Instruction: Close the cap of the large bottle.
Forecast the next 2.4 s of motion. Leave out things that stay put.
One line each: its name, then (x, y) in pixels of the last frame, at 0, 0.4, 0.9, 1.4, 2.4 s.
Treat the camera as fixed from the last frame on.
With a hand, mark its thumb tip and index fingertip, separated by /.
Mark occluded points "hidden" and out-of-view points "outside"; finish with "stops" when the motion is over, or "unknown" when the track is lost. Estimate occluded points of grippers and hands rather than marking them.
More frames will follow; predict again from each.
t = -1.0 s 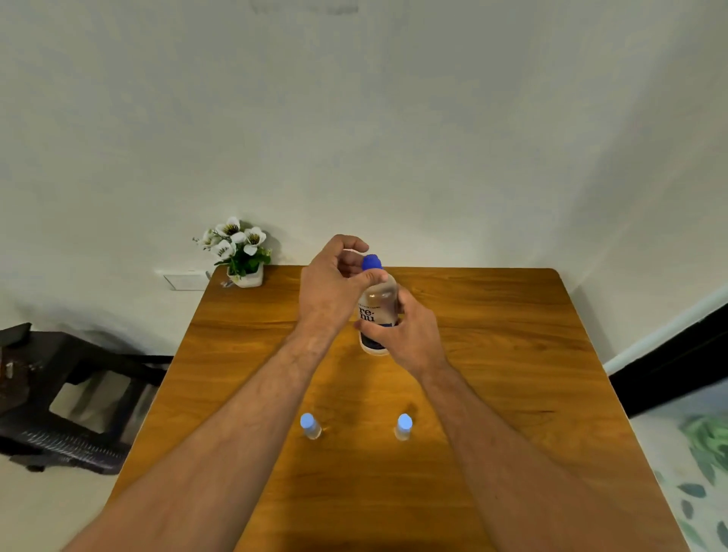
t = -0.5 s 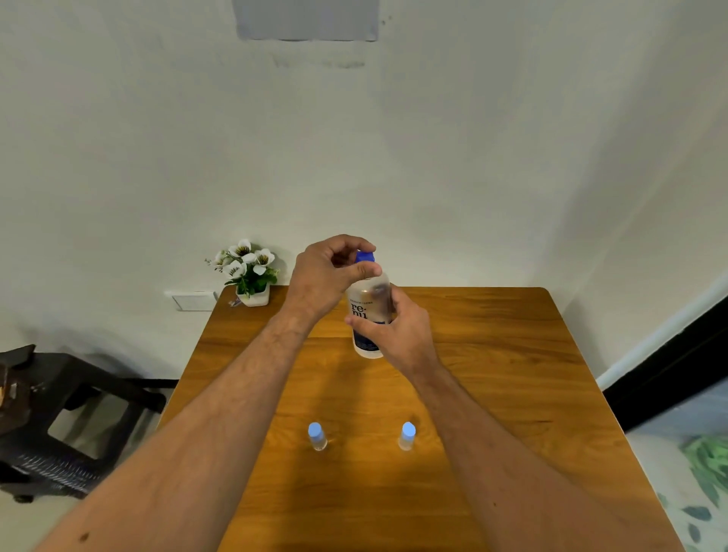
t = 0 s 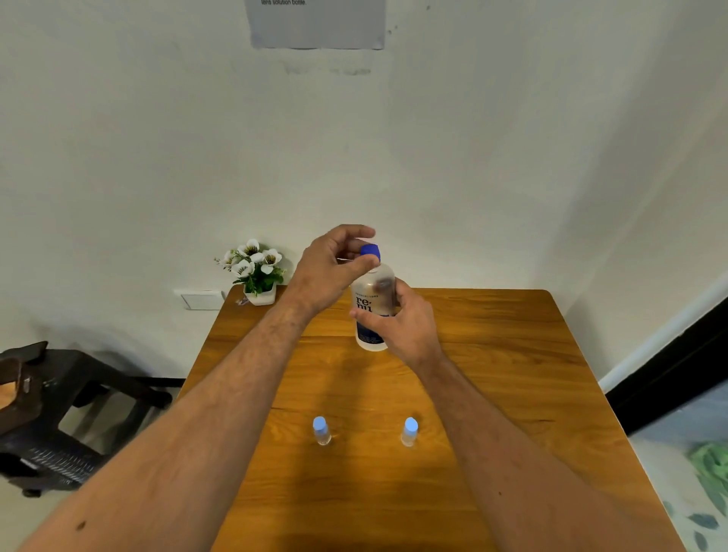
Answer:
large clear bottle with blue cap: (373, 298) (377, 301) (381, 303) (374, 328) (367, 373)
left hand: (376, 259)/(379, 241) (380, 267)/(378, 239) (370, 275)/(354, 227) (386, 343)/(371, 309) (369, 396)/(357, 358)
right hand: (351, 311)/(377, 280) (355, 315)/(381, 281) (361, 319)/(386, 282) (356, 353)/(377, 313) (355, 392)/(373, 356)

